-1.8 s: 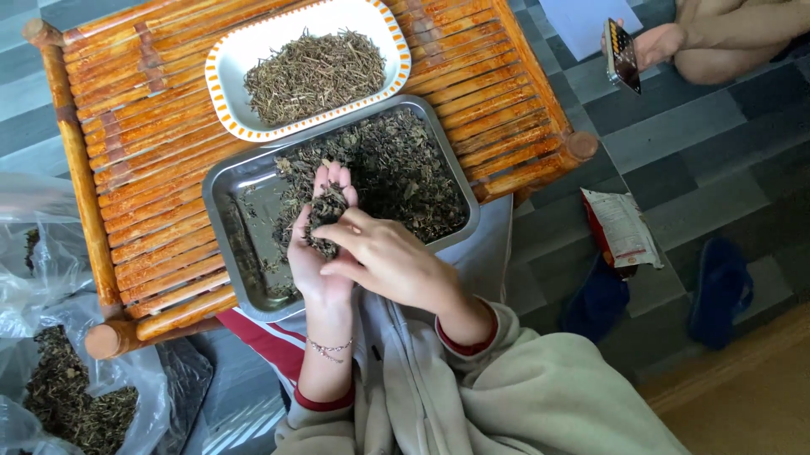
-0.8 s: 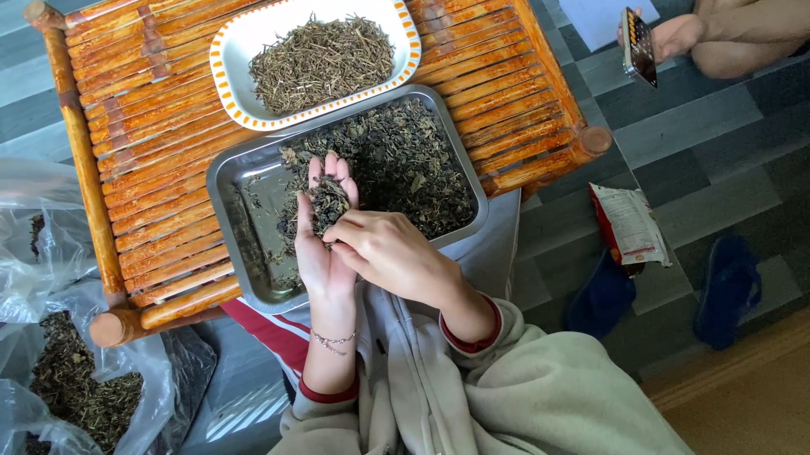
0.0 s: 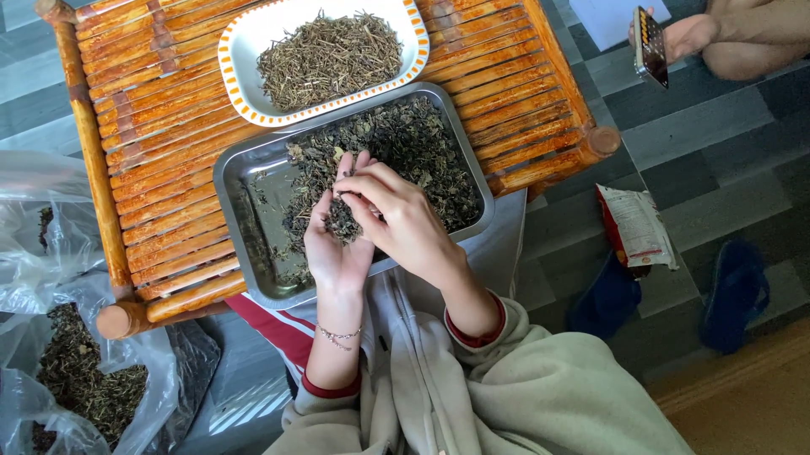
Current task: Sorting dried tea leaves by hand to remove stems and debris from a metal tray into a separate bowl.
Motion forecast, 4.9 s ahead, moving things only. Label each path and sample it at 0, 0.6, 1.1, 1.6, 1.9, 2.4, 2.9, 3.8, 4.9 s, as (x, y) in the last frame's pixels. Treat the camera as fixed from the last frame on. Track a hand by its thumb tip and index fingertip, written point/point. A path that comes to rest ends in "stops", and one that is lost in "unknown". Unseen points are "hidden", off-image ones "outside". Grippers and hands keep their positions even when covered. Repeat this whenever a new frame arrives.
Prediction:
left hand: (327, 189)/(346, 159) (328, 191)/(350, 154) (320, 192)/(339, 154) (316, 193)/(333, 156) (314, 194)/(332, 157) (314, 195)/(330, 157) (312, 193)/(333, 155) (328, 185)/(347, 172) (335, 180)/(348, 180)
right hand: (346, 198)/(331, 188) (367, 191)/(357, 186) (370, 215)/(366, 208) (367, 216)/(364, 206) (365, 215)/(361, 212) (387, 123)/(388, 131) (360, 100)/(356, 102) (352, 201)/(343, 201) (358, 201)/(355, 202)

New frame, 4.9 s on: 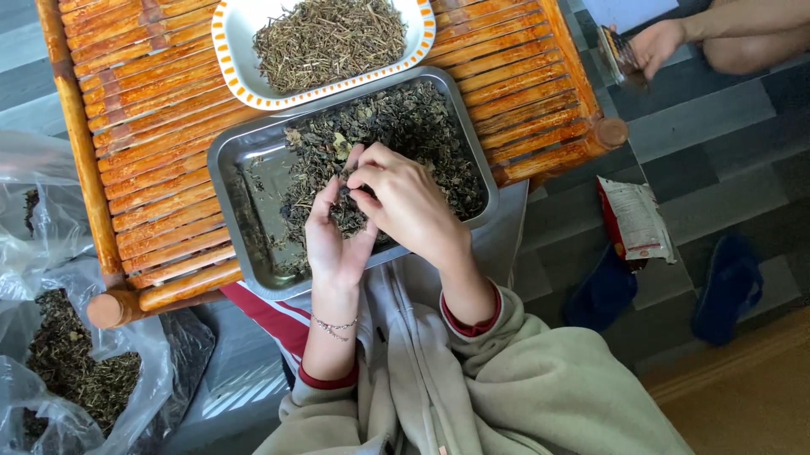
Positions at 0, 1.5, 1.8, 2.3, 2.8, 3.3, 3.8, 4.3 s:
handful of dried tea leaves: (347, 212) (343, 212) (345, 213) (345, 212) (349, 211) (350, 211) (343, 203) (331, 204)
left hand: (335, 169)/(348, 170) (336, 170)/(347, 162) (338, 170)/(346, 161) (336, 169)/(344, 157) (343, 175)/(351, 164) (337, 181)/(346, 177) (320, 176)/(335, 167) (305, 177)/(330, 144)
right hand: (358, 192)/(355, 192) (350, 189)/(350, 193) (353, 187)/(347, 191) (349, 183)/(332, 167) (350, 169)/(331, 158) (346, 173)/(332, 167) (357, 168)/(336, 159) (353, 174)/(344, 170)

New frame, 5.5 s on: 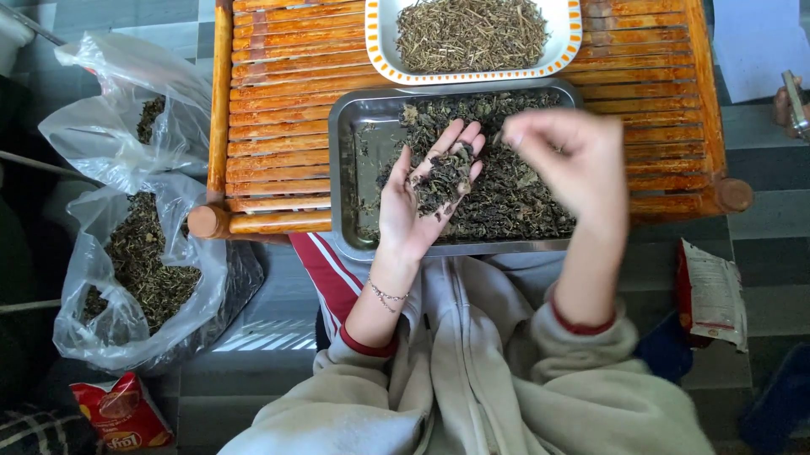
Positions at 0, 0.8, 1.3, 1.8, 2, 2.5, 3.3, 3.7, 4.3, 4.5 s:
handful of dried tea leaves: (440, 181) (434, 188) (434, 194) (422, 199) (423, 202) (425, 198) stops
left hand: (408, 144)/(461, 123) (401, 144)/(453, 133) (399, 154)/(443, 145) (392, 154)/(434, 145) (393, 153)/(435, 146) (408, 153)/(431, 148) (413, 144)/(429, 140) (405, 148)/(419, 144) (411, 140)/(429, 144) (406, 149)/(422, 150)
right hand: (516, 125)/(509, 112) (454, 168)/(450, 169) (451, 170)/(453, 171) (428, 158)/(432, 160) (435, 157)/(436, 155) (435, 166)/(430, 163) (438, 158)/(434, 151) (433, 155)/(422, 156) (423, 167)/(428, 167) (423, 178)/(437, 170)

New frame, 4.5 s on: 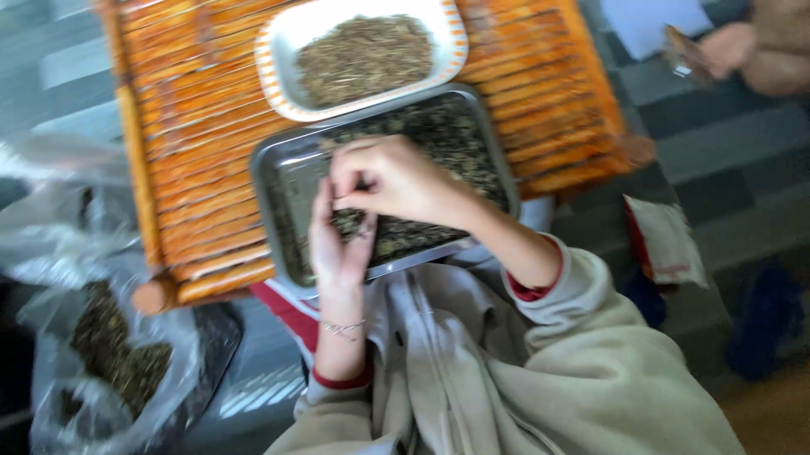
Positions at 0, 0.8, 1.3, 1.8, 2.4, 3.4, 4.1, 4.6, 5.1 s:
handful of dried tea leaves: (347, 221) (337, 206) (332, 204) (349, 224) (352, 207) (362, 204) (373, 204) (367, 204) (364, 204)
left hand: (321, 181)/(337, 179) (316, 187)/(334, 149) (311, 183)/(329, 144) (327, 177)/(356, 147) (331, 184)/(350, 165) (348, 177)/(362, 161) (359, 169)/(374, 163) (354, 170)/(367, 163) (358, 175)/(366, 156)
right hand: (336, 208)/(347, 197) (366, 49)/(366, 31) (347, 210)/(331, 200) (329, 224)/(327, 218) (335, 172)/(325, 170) (352, 155)/(345, 152) (346, 169)/(339, 165) (341, 165)/(339, 169) (347, 154)/(345, 157)

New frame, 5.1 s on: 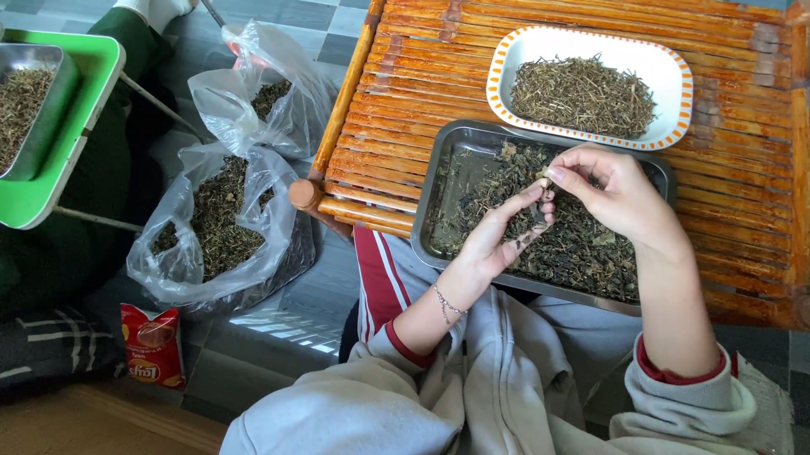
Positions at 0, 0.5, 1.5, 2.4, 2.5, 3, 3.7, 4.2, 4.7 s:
left hand: (538, 195)/(548, 183) (542, 195)/(553, 191) (534, 196)/(544, 195) (529, 193)/(535, 197) (522, 188)/(528, 196) (514, 186)/(537, 173) (513, 190)/(546, 173) (508, 186)/(541, 166) (507, 188)/(542, 168)
right hand: (551, 173)/(544, 175) (551, 163)/(540, 163) (549, 182)/(542, 179) (590, 124)/(589, 135) (606, 98)/(599, 107) (622, 177)/(622, 167) (546, 217)/(546, 205) (538, 235)/(541, 225) (553, 226)/(550, 224)

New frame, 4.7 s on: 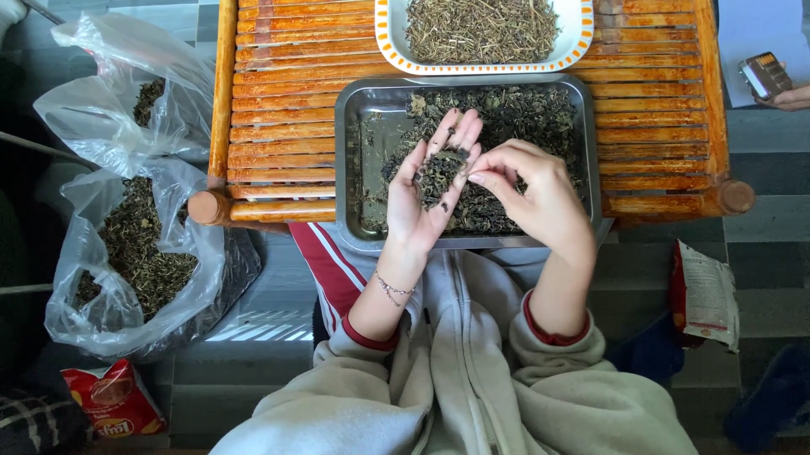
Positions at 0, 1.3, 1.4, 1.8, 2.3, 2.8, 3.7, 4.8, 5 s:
handful of dried tea leaves: (438, 176) (445, 180) (446, 180) (447, 181) (448, 179) (448, 179) (448, 191) (449, 179) (449, 178)
left hand: (426, 142)/(456, 112) (435, 155)/(462, 130) (434, 157)/(460, 131) (438, 153)/(467, 131) (438, 155)/(466, 129) (438, 149)/(476, 121) (430, 148)/(459, 147) (455, 142)/(463, 131) (455, 141)/(468, 130)
right hand: (479, 174)/(474, 172) (474, 153)/(473, 148) (474, 155)/(474, 150) (477, 155)/(475, 149) (480, 150)/(481, 148) (503, 48)/(495, 44) (456, 173)/(456, 166) (462, 137)/(460, 126) (470, 124)/(466, 118)

